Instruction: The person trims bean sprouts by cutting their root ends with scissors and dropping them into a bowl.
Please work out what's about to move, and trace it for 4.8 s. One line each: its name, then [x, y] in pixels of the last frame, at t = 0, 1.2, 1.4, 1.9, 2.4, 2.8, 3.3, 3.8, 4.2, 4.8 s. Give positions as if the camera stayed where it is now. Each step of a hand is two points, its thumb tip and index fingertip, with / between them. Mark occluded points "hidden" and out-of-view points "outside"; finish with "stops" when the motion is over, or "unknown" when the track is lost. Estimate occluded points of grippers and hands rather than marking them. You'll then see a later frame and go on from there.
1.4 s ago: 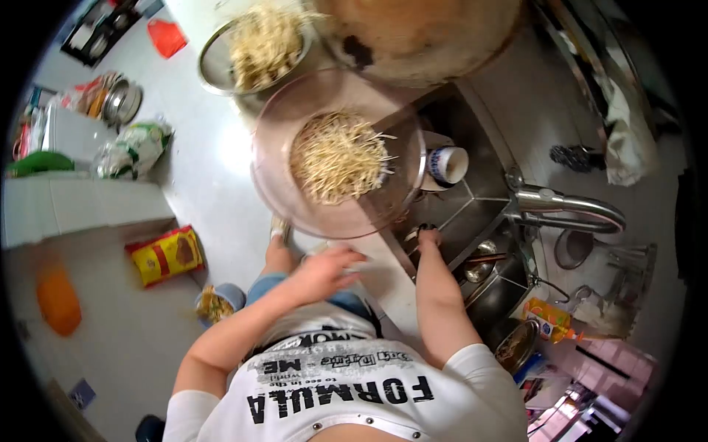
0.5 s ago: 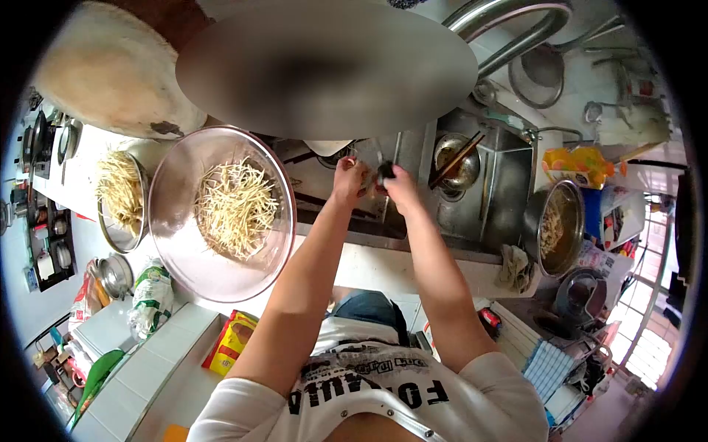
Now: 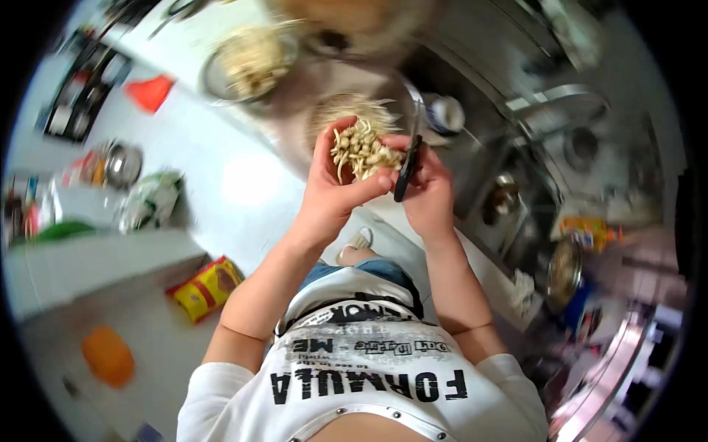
black-handled scissors: [414, 144] [233, 261] [339, 205] [445, 152] [353, 96] [354, 87] [376, 81] [385, 81] [393, 92] [381, 153]
bunch of pale sprouts with root end: [251, 64] [251, 64] [251, 64] [252, 56] [272, 54] [326, 111] [348, 109] [353, 114] [354, 109] [332, 111]
left hand: [387, 181]/[355, 125] [213, 346]/[209, 339] [230, 244]/[239, 237] [273, 66]/[256, 65] [266, 59]/[264, 56] [300, 128]/[282, 79] [356, 107]/[341, 72] [356, 116]/[363, 114] [357, 107]/[360, 111] [343, 85]/[336, 102]
right hand: [382, 175]/[390, 143] [233, 288]/[237, 282] [300, 215]/[303, 210] [429, 157]/[432, 152] [355, 90]/[336, 96] [327, 83]/[321, 82] [342, 84]/[345, 82] [357, 92]/[364, 88] [358, 97]/[363, 94] [384, 156]/[376, 168]

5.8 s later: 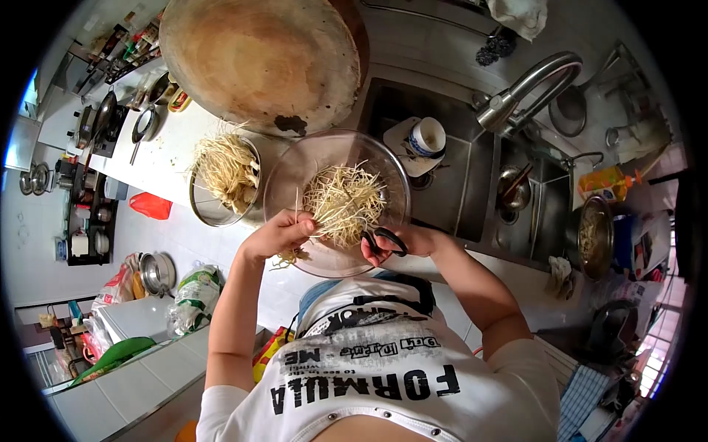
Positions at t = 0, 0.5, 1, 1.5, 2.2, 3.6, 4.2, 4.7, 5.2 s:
black-handled scissors: [367, 232] [370, 227] [356, 227] [355, 217] [325, 188] [349, 229] [359, 212] [351, 162] [335, 161]
left hand: [313, 222]/[299, 237] [307, 206]/[300, 226] [327, 213]/[328, 229] [322, 204]/[318, 219] [334, 242]/[323, 183] [325, 223]/[329, 230] [317, 207]/[328, 204] [255, 233]/[266, 193] [327, 241]/[326, 223]
right hand: [375, 241]/[371, 258] [371, 247]/[370, 254] [360, 237]/[359, 248] [354, 235]/[360, 241] [310, 204]/[316, 200] [348, 252]/[356, 250] [346, 223]/[349, 232] [331, 188]/[334, 186] [321, 182]/[327, 182]

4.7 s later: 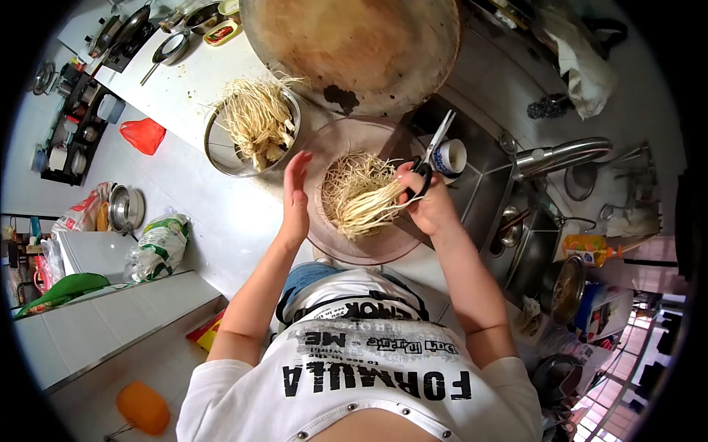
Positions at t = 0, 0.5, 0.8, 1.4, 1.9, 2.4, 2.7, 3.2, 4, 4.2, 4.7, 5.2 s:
black-handled scissors: [427, 159] [408, 152] [408, 210] [386, 216] [395, 214] [392, 220] [394, 222] [392, 188] [404, 201] [386, 223] [380, 211] [376, 215]
bunch of pale sprouts with root end: [379, 201] [370, 192] [342, 180] [371, 198] [378, 204] [368, 207] [364, 208] [358, 206] [350, 175] [357, 173] [364, 187] [360, 188]
left hand: [307, 195]/[320, 157] [370, 225]/[370, 206] [355, 194]/[358, 198] [378, 204]/[366, 219] [382, 210]/[364, 222] [373, 208]/[357, 218] [370, 209]/[356, 218] [371, 206]/[379, 203] [339, 187]/[345, 193] [344, 186]/[348, 195] [356, 202]/[350, 207] [352, 197]/[349, 205]
right hand: [400, 176]/[401, 174] [388, 166]/[389, 168] [397, 229]/[399, 219] [384, 233]/[383, 235] [392, 235]/[400, 238] [386, 233]/[398, 242] [387, 235]/[397, 240] [374, 201]/[377, 193] [398, 215]/[402, 207] [382, 243]/[391, 225] [374, 231]/[381, 231] [373, 226]/[385, 236]

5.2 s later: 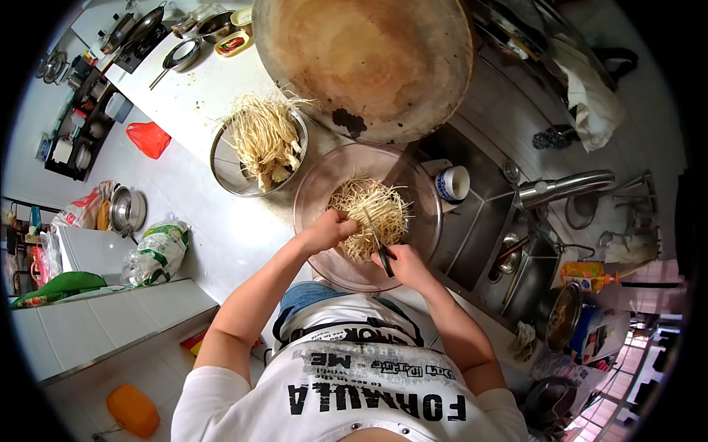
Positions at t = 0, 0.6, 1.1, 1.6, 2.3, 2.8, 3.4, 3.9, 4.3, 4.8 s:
black-handled scissors: [378, 244] [380, 249] [387, 244] [388, 243] [388, 252] [387, 246] stops
left hand: [356, 226]/[352, 233] [355, 232]/[353, 229] [354, 219]/[350, 225] [356, 232]/[352, 235] [355, 219]/[356, 200] [365, 225]/[362, 207] [361, 231]/[361, 218] [362, 231]/[363, 220] [362, 224]/[361, 214] [365, 231]/[366, 222]
right hand: [375, 255]/[386, 265] [373, 257]/[386, 269] [379, 254]/[387, 267] [380, 253]/[389, 264] [381, 271]/[400, 270] [382, 266]/[402, 263] [384, 265]/[405, 265] [382, 263]/[402, 265] [381, 264]/[402, 266] [386, 262]/[406, 261]

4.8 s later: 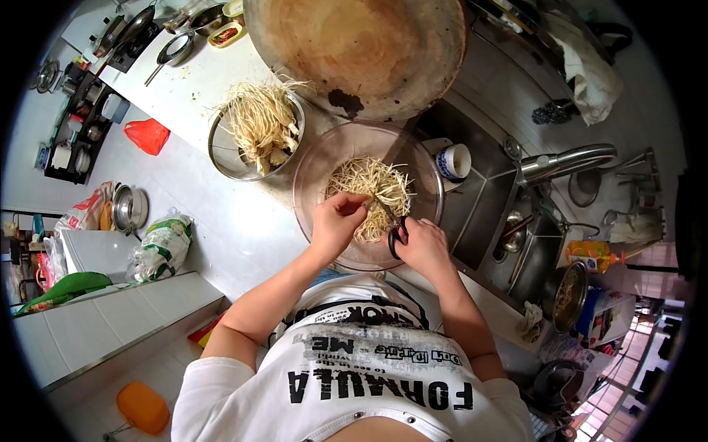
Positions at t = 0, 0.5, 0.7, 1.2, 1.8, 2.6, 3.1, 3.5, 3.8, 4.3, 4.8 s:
bunch of pale sprouts with root end: [372, 201] [365, 200] [364, 197] [363, 198] [361, 204] [365, 204] [358, 196] [357, 196] [357, 198] [363, 202] [362, 201]
left hand: [365, 207]/[365, 199] [360, 203]/[357, 200] [360, 202]/[357, 196] [359, 205]/[353, 200] [353, 200]/[351, 196] [361, 205]/[360, 203] [350, 198]/[349, 196] [350, 198]/[348, 197] [355, 204]/[353, 201] stops
right hand: [388, 239]/[409, 237] [383, 236]/[399, 237] [382, 237]/[402, 240] [389, 238]/[405, 238] [379, 247]/[397, 252] [386, 242]/[407, 242] [382, 240]/[396, 245] [379, 244]/[397, 247] [377, 241]/[396, 243] [376, 234]/[390, 241] [373, 236]/[386, 244]

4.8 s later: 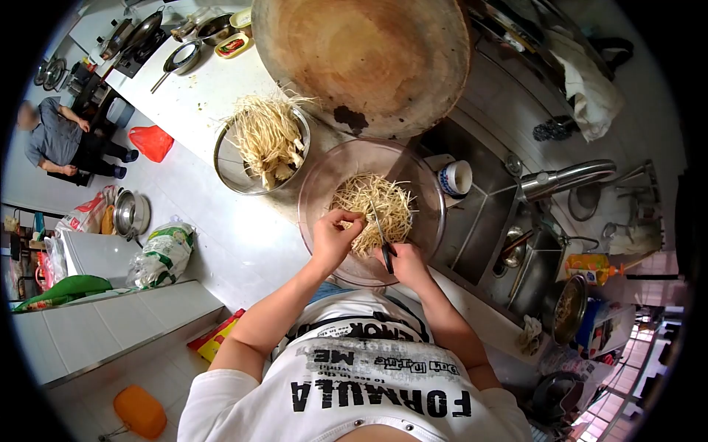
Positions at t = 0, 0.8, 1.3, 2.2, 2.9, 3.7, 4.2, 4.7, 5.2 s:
black-handled scissors: [384, 242] [383, 243] [384, 246] [389, 245] [384, 245] [393, 245] [385, 247] [412, 229] [397, 232]
bunch of pale sprouts with root end: [366, 219] [367, 220] [367, 224] [355, 216] [363, 227] [354, 211] [318, 230] [282, 369] hidden
left hand: [360, 222]/[358, 220] [361, 223]/[359, 215] [364, 226]/[363, 219] [345, 213]/[347, 208] [357, 226]/[360, 221] [348, 211]/[354, 208] [316, 238]/[319, 237] [280, 368]/[279, 367] [301, 404]/[299, 407]
right hand: [377, 252]/[389, 261] [373, 254]/[383, 263] [375, 252]/[381, 266] [379, 253]/[386, 264] [373, 255]/[382, 261] [384, 253]/[389, 268] [379, 265]/[389, 261] [411, 245]/[424, 247] [394, 244]/[401, 239]

